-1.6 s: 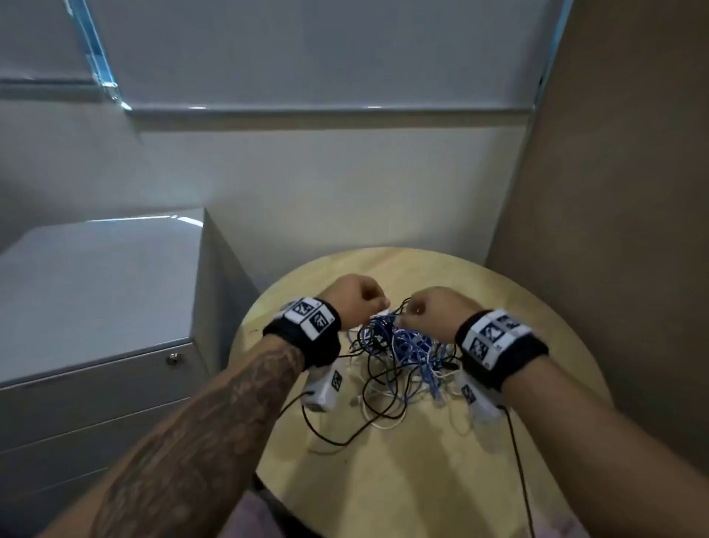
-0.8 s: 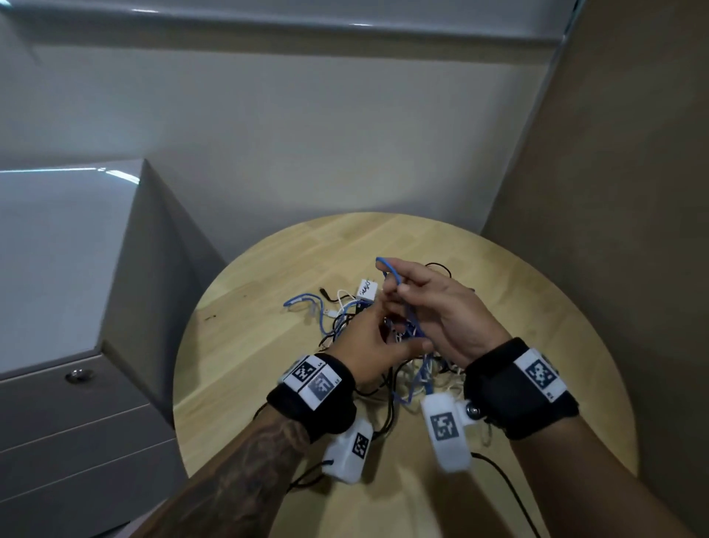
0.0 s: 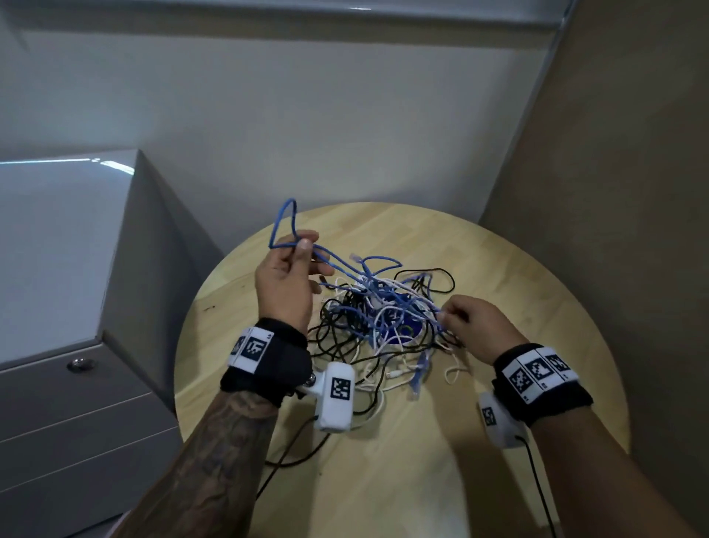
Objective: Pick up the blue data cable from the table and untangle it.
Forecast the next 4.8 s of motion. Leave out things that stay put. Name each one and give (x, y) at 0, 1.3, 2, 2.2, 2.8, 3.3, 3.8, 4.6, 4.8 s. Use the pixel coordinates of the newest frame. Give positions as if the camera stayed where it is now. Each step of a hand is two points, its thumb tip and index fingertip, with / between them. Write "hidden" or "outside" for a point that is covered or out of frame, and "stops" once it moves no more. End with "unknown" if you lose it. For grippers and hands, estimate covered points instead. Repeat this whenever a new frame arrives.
blue data cable: (327, 261) (441, 253) (420, 280) (447, 261) (497, 255) (472, 277) (483, 259) (441, 284) (442, 279)
tangle of black, white and blue cables: (379, 322) (388, 307) (399, 324) (401, 328) (392, 325) (409, 322) (401, 324) (400, 341) (396, 340)
left hand: (307, 245)/(320, 240) (431, 327)/(430, 322) (403, 302)/(389, 296) (404, 322)/(394, 309) (350, 296)/(344, 296) (410, 295)/(406, 311) (395, 320)/(400, 317) (391, 289)/(392, 293) (384, 289)/(385, 290)
right hand: (438, 315)/(444, 325) (461, 221)/(463, 214) (426, 265)/(434, 286) (477, 226)/(472, 249) (532, 217)/(528, 230) (451, 246)/(463, 238) (481, 234)/(479, 241) (414, 299)/(426, 294) (430, 287)/(439, 297)

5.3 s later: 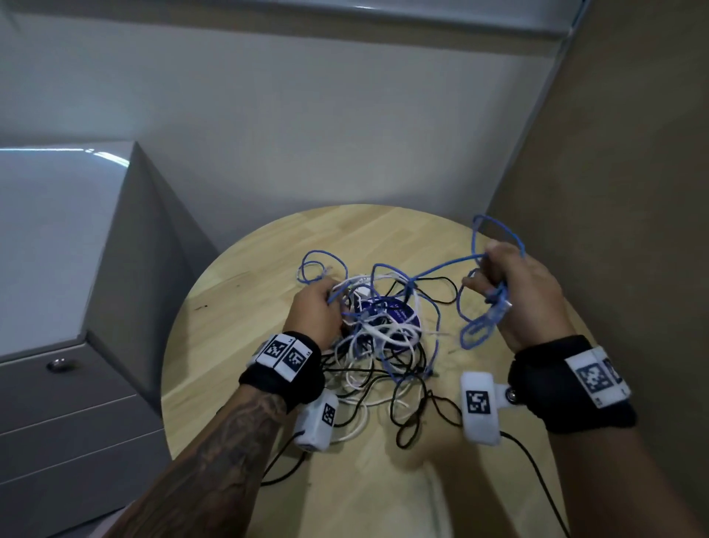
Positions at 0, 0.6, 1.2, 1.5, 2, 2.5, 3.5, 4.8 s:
blue data cable: (476, 283) (451, 292) (430, 291) (446, 291) (441, 305) (451, 284) (397, 314) (302, 249)
tangle of black, white and blue cables: (382, 338) (400, 347) (398, 351) (398, 346) (393, 347) (391, 348) (375, 344) (393, 332)
left hand: (337, 295)/(348, 301) (402, 325)/(400, 295) (379, 298)/(388, 293) (386, 315)/(383, 314) (398, 294)/(392, 285) (372, 300)/(378, 289) (353, 285)/(360, 266) (305, 259)/(294, 253)
right hand: (487, 242)/(498, 265) (455, 237)/(445, 251) (420, 292)/(433, 304) (443, 258)/(439, 279) (421, 257)/(435, 282) (456, 234)/(460, 255) (388, 309)/(402, 311) (382, 265)/(377, 240)

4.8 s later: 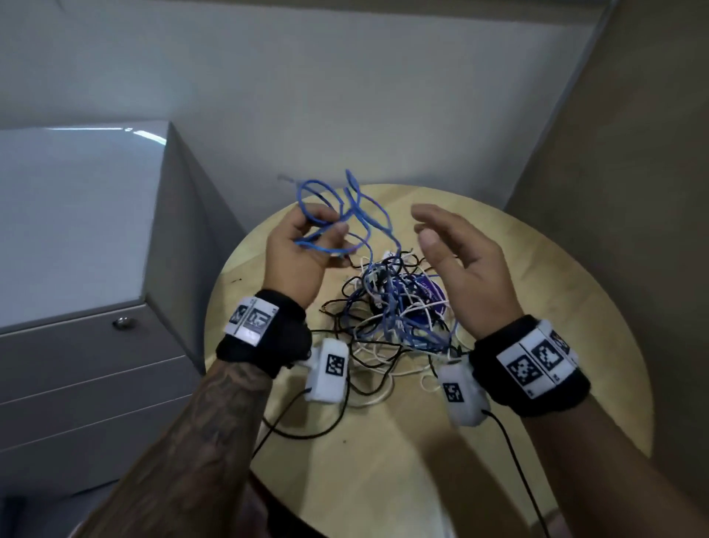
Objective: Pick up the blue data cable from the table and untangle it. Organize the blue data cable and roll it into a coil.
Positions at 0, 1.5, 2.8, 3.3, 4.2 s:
blue data cable: (341, 220) (396, 254) (442, 259) (433, 247) (395, 292)
left hand: (343, 230)/(334, 223) (406, 285)/(391, 248) (373, 299)/(377, 296) (306, 259)/(318, 246) (369, 251)/(374, 246)
right hand: (422, 233)/(415, 210) (403, 283)/(405, 270) (544, 223)/(539, 228) (542, 237)/(535, 245) (407, 282)/(409, 298)

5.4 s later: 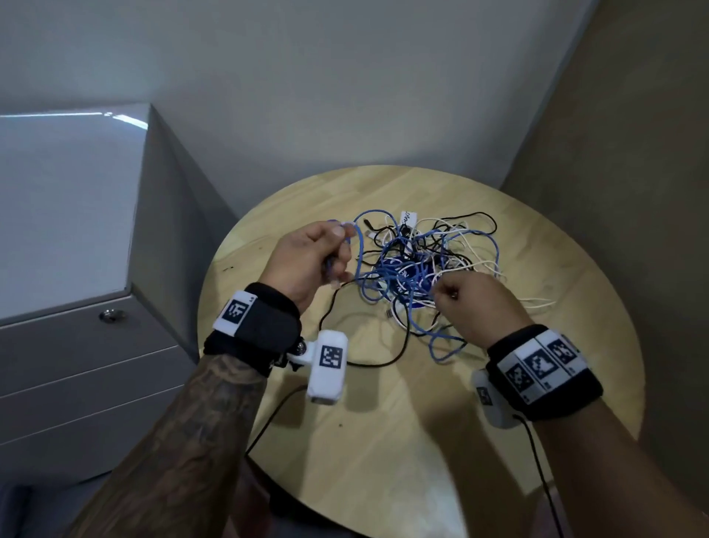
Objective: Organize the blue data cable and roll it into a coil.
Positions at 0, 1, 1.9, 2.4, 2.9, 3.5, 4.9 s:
blue data cable: (371, 272) (360, 273) (404, 288) (369, 287) (391, 306) (358, 276) (390, 302)
left hand: (339, 231)/(351, 235) (351, 233)/(368, 227) (405, 271)/(417, 287) (340, 221)/(352, 211) (395, 259)/(407, 284) (317, 217)/(329, 214) (395, 264)/(390, 278)
right hand: (442, 295)/(432, 298) (368, 298)/(353, 301) (433, 253)/(424, 244) (379, 303)/(367, 307) (411, 259)/(404, 272) (360, 327)/(361, 335) (418, 296)/(410, 290)

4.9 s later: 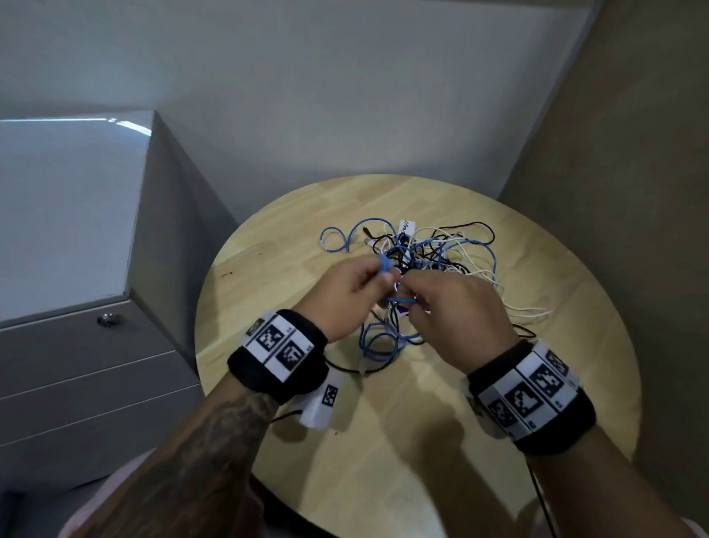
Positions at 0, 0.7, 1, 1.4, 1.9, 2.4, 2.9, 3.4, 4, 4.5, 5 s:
blue data cable: (388, 311) (382, 242) (343, 250) (330, 257) (392, 281) (343, 263) (408, 290) (383, 278) (327, 262) (397, 284) (380, 286)
left hand: (393, 273)/(388, 287) (334, 239)/(322, 265) (321, 219)/(309, 244) (320, 225)/(335, 223) (394, 276)/(383, 299) (325, 231)/(333, 233) (392, 276)/(397, 297) (380, 256)/(369, 288) (313, 224)/(320, 225) (396, 275)/(387, 313) (371, 240)/(355, 282)
right hand: (416, 305)/(407, 299) (461, 247)/(470, 263) (446, 256)/(461, 288) (359, 313)/(377, 333) (403, 275)/(387, 263) (370, 316)/(362, 313) (400, 269)/(403, 300) (406, 267)/(398, 250) (351, 331)/(357, 345) (409, 278)/(399, 279) (400, 281)/(388, 272)

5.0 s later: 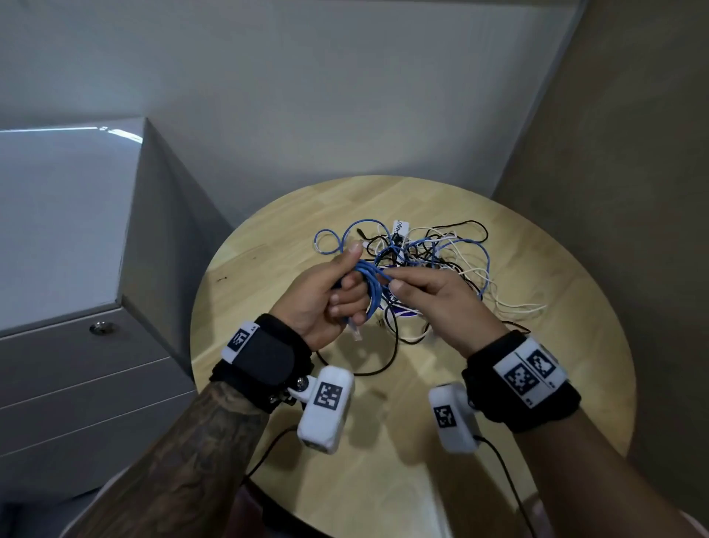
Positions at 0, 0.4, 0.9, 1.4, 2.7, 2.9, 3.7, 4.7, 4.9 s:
blue data cable: (371, 286) (372, 275) (381, 288) (355, 288) (378, 291) (382, 288) (393, 304) (380, 291) (378, 290)
left hand: (360, 242)/(345, 284) (353, 239)/(343, 282) (375, 253)/(364, 286) (347, 247)/(337, 274) (360, 249)/(353, 282) (402, 294)/(392, 299) (395, 284)/(382, 303) (368, 264)/(375, 272) (369, 264)/(381, 268)
right hand: (391, 281)/(379, 272) (372, 288)/(370, 295) (388, 302)/(399, 312) (403, 307)/(400, 303) (400, 259)/(388, 260) (411, 255)/(399, 252) (454, 227)/(442, 247) (397, 290)/(404, 276) (389, 281)/(387, 264)

